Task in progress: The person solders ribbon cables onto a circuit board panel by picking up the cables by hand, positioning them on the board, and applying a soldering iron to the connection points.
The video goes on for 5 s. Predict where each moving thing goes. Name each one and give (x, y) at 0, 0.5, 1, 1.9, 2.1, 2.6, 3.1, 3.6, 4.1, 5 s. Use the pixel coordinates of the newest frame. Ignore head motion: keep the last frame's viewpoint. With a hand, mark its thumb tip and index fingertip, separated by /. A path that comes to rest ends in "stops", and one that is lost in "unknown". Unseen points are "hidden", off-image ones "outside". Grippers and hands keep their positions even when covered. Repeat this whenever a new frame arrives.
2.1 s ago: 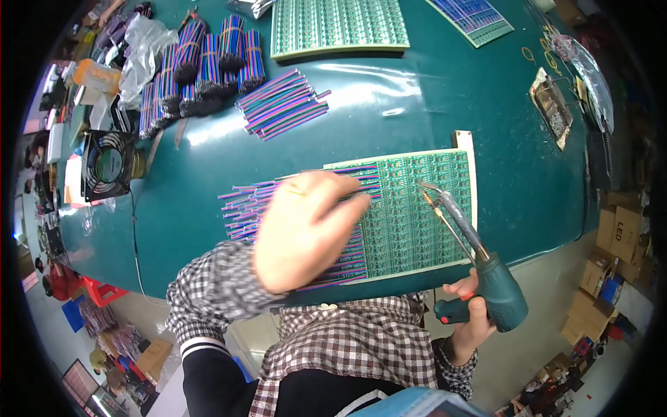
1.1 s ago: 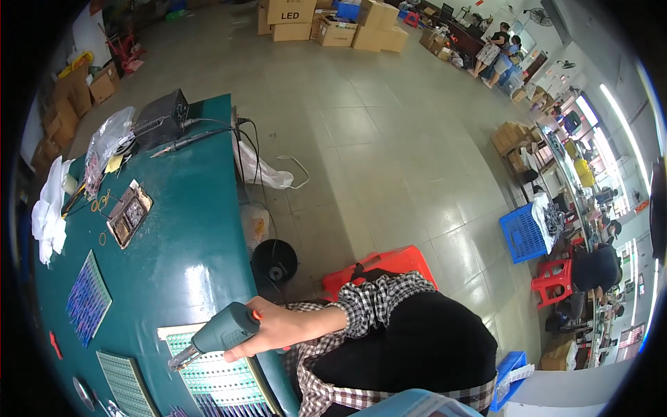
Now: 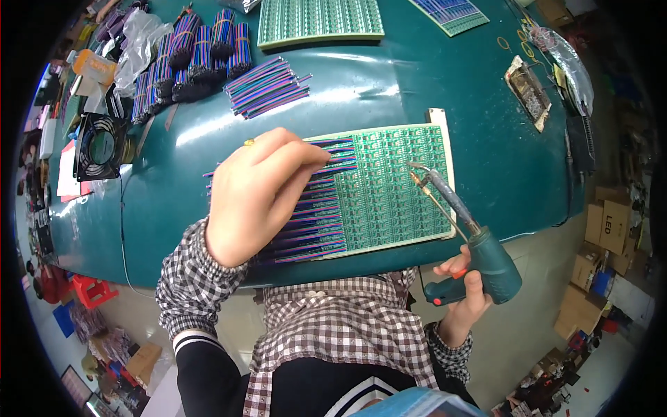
teal soldering gun: (485, 248) (483, 247) (479, 253) (457, 262) stops
short multicolored ribbon cable: (328, 163) (349, 170) (353, 173) (353, 173) (353, 174) stops
left hand: (314, 170)/(325, 158) (336, 192)/(350, 175) (344, 206)/(354, 180) (340, 208)/(357, 179) (341, 208)/(356, 181) (340, 209)/(357, 182) (344, 211)/(355, 186) (341, 210)/(357, 182) (344, 205)/(353, 187) (342, 204)/(355, 185)
right hand: (474, 271)/(464, 242) (470, 272)/(463, 241) (462, 278)/(463, 243) (417, 294)/(443, 260) (414, 293)/(441, 262) (409, 291)/(433, 266) stops

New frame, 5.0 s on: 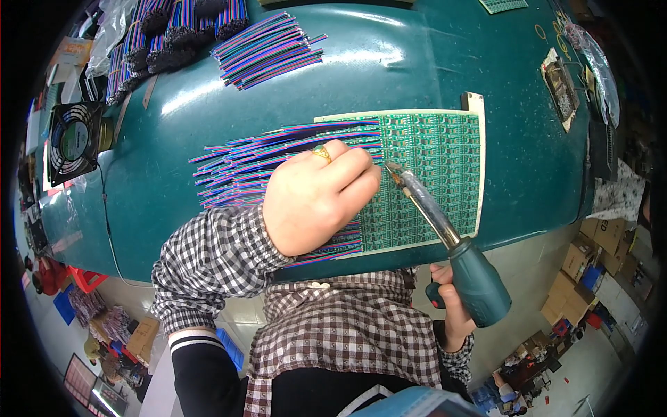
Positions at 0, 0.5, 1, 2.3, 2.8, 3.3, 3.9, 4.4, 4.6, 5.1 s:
teal soldering gun: (467, 259) (472, 260) (471, 262) (471, 263) (470, 263) (466, 262) (475, 262) (516, 245) (513, 233) (507, 244)
short multicolored ribbon cable: (375, 161) (376, 161) (374, 159) (373, 158) (373, 158) (372, 158) (373, 157) (338, 170) stops
left hand: (354, 192)/(372, 173) (354, 192)/(374, 172) (354, 196)/(373, 171) (356, 200)/(372, 170) (357, 200)/(371, 171) (357, 199)/(371, 172) (357, 198)/(372, 171) (322, 201)/(349, 173) (282, 81)/(283, 67) (289, 67)/(285, 57)
right hand: (422, 290)/(447, 260) (424, 291)/(449, 261) (426, 293)/(451, 263) (425, 290)/(449, 264) (426, 295)/(451, 263) (425, 291)/(447, 262) (437, 292)/(452, 264) (502, 274)/(491, 236) (504, 265)/(491, 228) (495, 266)/(483, 234)

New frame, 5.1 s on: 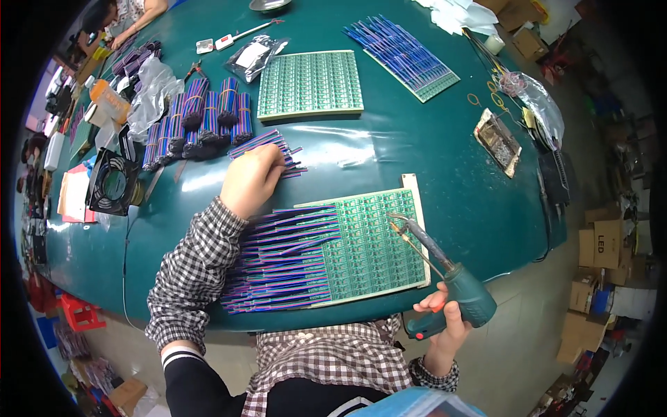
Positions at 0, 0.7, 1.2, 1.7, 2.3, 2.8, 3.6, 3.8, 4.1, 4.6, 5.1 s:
teal soldering gun: (461, 283) (461, 280) (461, 283) (458, 293) (450, 301) (437, 308) (427, 311) stops
short multicolored ribbon cable: (289, 165) (280, 165) (289, 210) (333, 239) stops
left hand: (280, 169)/(278, 161) (284, 169)/(286, 159) (299, 215)/(308, 201) (322, 270)/(338, 243) (324, 273)/(340, 246) (329, 271)/(339, 246) stops
right hand: (451, 301)/(440, 281) (454, 300)/(441, 278) (454, 307)/(442, 283) (446, 316)/(440, 290) (432, 327)/(427, 300) (412, 334)/(417, 308) (390, 338)/(410, 314) stops

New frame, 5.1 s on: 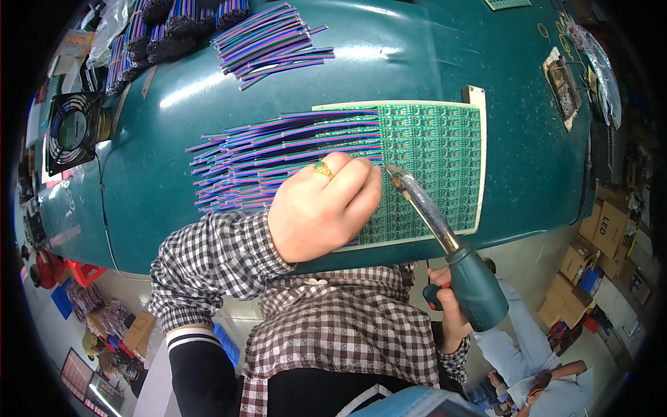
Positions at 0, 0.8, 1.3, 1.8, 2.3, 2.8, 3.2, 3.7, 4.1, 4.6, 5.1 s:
teal soldering gun: (467, 266) (469, 267) (468, 268) (464, 268) (484, 256) (513, 240) (484, 261) (470, 267) (466, 264) stops
left hand: (357, 200)/(372, 171) (358, 202)/(372, 172) (359, 202)/(373, 171) (359, 201)/(372, 173) (354, 201)/(363, 168) (385, 195)/(381, 182) (354, 191)/(374, 162) (355, 199)/(373, 168) stops
right hand: (420, 295)/(444, 265) (424, 296)/(448, 264) (422, 297)/(447, 265) (421, 294)/(444, 267) (458, 279)/(458, 256) (493, 256)/(486, 230) (459, 288)/(459, 259) (444, 291)/(442, 274) (423, 291)/(448, 260) stops

